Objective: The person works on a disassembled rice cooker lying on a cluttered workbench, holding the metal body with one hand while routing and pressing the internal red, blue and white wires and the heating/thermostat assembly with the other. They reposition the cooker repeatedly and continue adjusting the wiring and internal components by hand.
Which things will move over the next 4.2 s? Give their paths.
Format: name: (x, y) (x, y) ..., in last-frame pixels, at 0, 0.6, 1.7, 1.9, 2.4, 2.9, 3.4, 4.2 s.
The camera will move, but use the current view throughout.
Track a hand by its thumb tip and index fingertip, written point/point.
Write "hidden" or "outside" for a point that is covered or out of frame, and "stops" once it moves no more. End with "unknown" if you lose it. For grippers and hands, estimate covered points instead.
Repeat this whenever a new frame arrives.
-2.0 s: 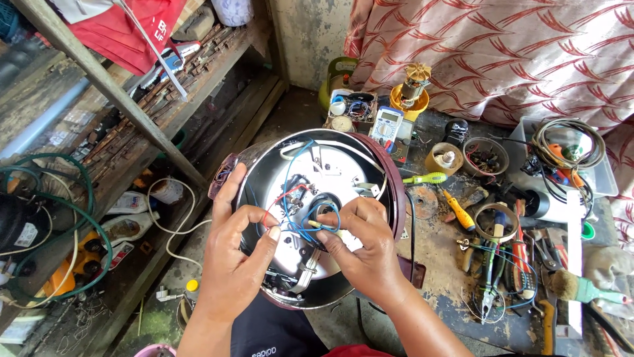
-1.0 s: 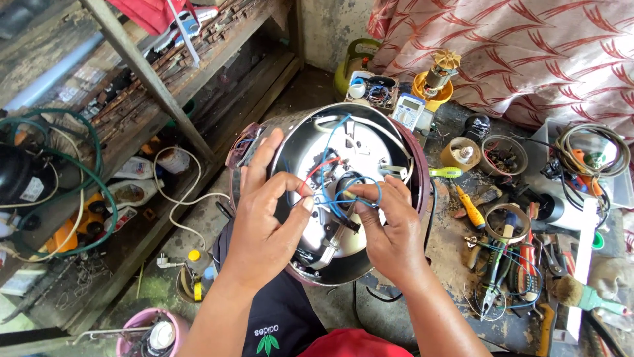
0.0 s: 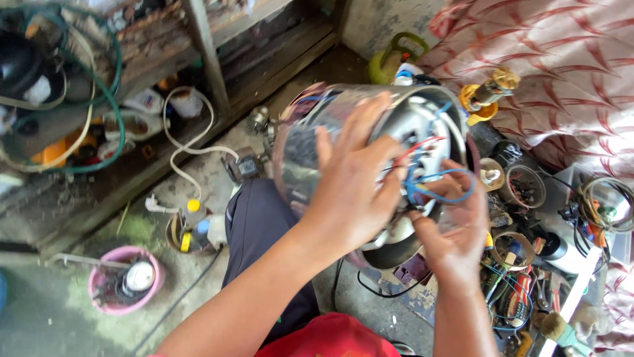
disassembled metal rice cooker: (371, 171) (352, 165) (385, 167) (399, 167) (411, 173) (420, 176) stops
left hand: (394, 178)/(400, 174) (396, 169)/(401, 170) (389, 180)/(393, 184) (387, 183)/(390, 188) (394, 185)/(392, 190) (398, 188)/(391, 194) (401, 193)/(394, 200) (406, 199)/(413, 184)
right hand: (411, 209)/(447, 164) (421, 208)/(458, 157) (411, 194)/(453, 154) (412, 194)/(449, 156) (428, 198)/(445, 158) (443, 178)/(433, 183) (414, 178)/(428, 184) (419, 192)/(426, 209)

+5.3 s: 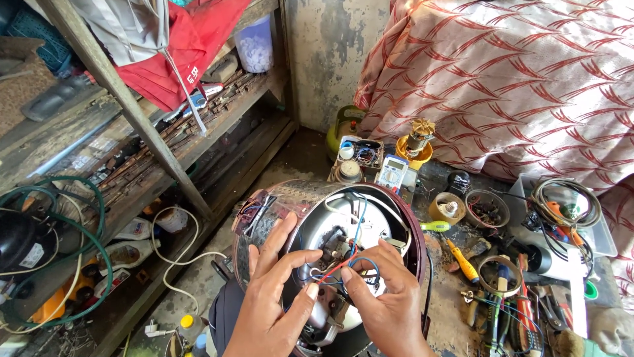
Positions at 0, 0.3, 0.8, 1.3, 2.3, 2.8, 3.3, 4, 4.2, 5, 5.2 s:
disassembled metal rice cooker: (332, 260) (331, 261) (329, 253) (329, 254) (317, 259) (318, 257) (337, 256) (346, 266) (342, 266) (329, 268) (327, 269)
left hand: (316, 278)/(327, 256) (316, 281)/(327, 257) (316, 289)/(327, 270) (296, 310)/(302, 291) (286, 296)/(314, 270) (280, 296)/(312, 270) (289, 307)/(310, 275) (292, 303)/(308, 278) (295, 300)/(307, 276) (281, 306)/(298, 308) (280, 309)/(299, 308)
right hand: (346, 268)/(352, 279) (346, 269)/(353, 281) (346, 283)/(345, 285) (321, 309)/(326, 311) (345, 296)/(351, 295) (344, 300)/(349, 297) (342, 307)/(347, 308) (343, 309)/(349, 314) (343, 308)/(349, 310) (345, 299)/(352, 299) (342, 299)/(350, 299)

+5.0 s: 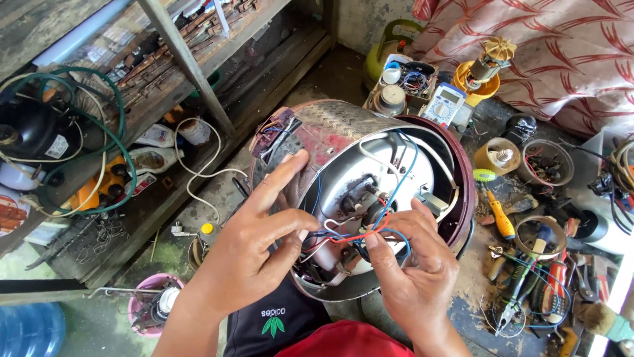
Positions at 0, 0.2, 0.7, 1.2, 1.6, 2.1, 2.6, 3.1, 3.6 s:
disassembled metal rice cooker: (359, 196) (355, 198) (356, 198) (359, 199) (354, 198) (357, 197) (360, 194) (345, 192) (343, 190)
left hand: (297, 230)/(316, 235) (295, 233)/(318, 236) (297, 237)/(304, 244) (292, 221)/(295, 227) (283, 209)/(284, 212) (285, 209)/(288, 210) (306, 189)/(307, 199) (295, 189)/(301, 194) (281, 196)/(287, 203)
right hand: (371, 233)/(379, 235) (367, 233)/(376, 235) (369, 231)/(370, 232) (407, 254)/(418, 238) (360, 261)/(366, 245) (365, 248)/(368, 243) (371, 244)/(377, 240) (372, 242)/(376, 238) (371, 239)/(376, 232)

